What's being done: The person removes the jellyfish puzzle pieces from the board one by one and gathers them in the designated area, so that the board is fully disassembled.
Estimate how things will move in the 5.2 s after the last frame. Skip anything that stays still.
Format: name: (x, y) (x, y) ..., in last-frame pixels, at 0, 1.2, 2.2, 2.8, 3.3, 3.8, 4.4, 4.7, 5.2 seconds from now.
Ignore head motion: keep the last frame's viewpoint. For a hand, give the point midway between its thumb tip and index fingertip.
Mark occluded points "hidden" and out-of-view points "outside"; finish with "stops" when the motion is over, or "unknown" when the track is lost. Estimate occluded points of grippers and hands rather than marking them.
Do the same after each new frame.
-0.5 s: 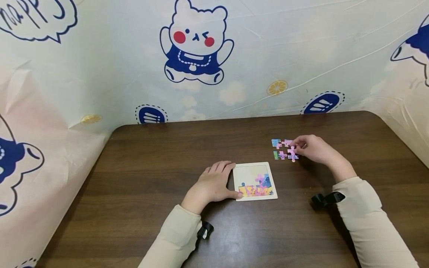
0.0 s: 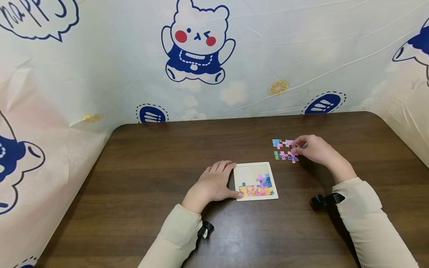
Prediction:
pink and blue edge puzzle piece: (265, 180) (265, 180) (264, 179) (264, 179) (265, 179) (265, 177) (285, 159) (299, 153) (306, 153)
right hand: (286, 148) (257, 176) (256, 180) (256, 179) (256, 180) (257, 178) (275, 160) (290, 153) (299, 152)

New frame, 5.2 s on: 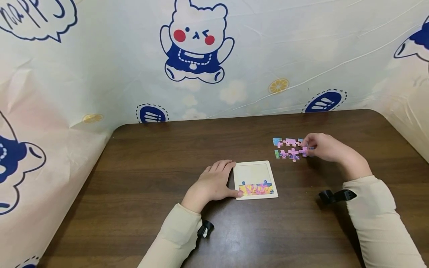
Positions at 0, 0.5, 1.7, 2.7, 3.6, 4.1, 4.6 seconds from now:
right hand: (299, 151) (300, 153) (271, 155) (242, 181) (240, 189) (240, 189) (242, 185)

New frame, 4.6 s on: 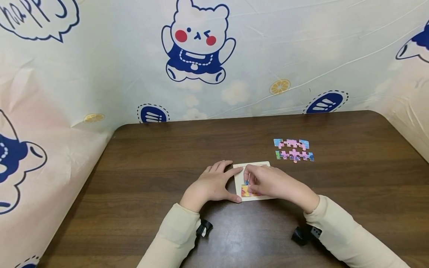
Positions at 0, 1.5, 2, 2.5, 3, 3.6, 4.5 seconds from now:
yellow corner puzzle piece with blue tab: (247, 190) (273, 167) (284, 165) stops
right hand: (243, 186) (266, 164) (277, 162) (279, 164) (278, 164) (273, 164) (257, 176)

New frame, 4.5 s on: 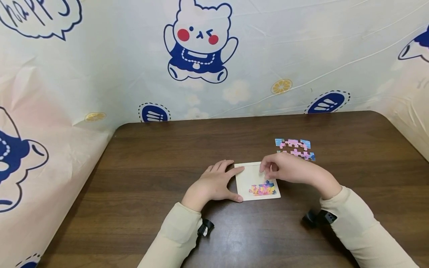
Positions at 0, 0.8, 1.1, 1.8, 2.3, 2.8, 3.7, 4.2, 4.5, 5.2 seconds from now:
pink and orange edge puzzle piece: (258, 191) (257, 191) (257, 191) (257, 190) (258, 189) (258, 187) (284, 171) (297, 166) stops
right hand: (258, 176) (252, 191) (252, 191) (252, 190) (253, 189) (253, 188) (277, 171) (289, 163) (292, 165) (291, 167)

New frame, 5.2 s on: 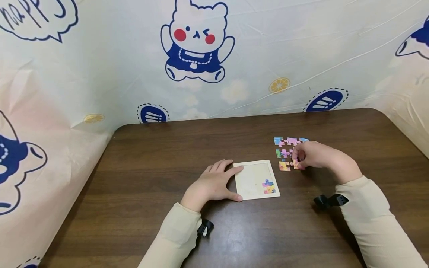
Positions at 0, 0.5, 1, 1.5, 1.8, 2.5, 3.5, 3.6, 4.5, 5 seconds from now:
right hand: (290, 165) (289, 164) (279, 165) (267, 171) (262, 178) (260, 187) stops

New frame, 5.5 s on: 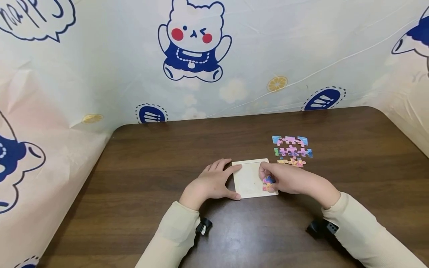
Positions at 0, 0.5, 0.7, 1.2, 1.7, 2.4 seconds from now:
multicolored corner puzzle piece: (269, 183) (270, 181) (273, 178) (290, 168) (307, 162) (310, 162)
right hand: (260, 185) (260, 184) (263, 181) (281, 169) (300, 161) (302, 161)

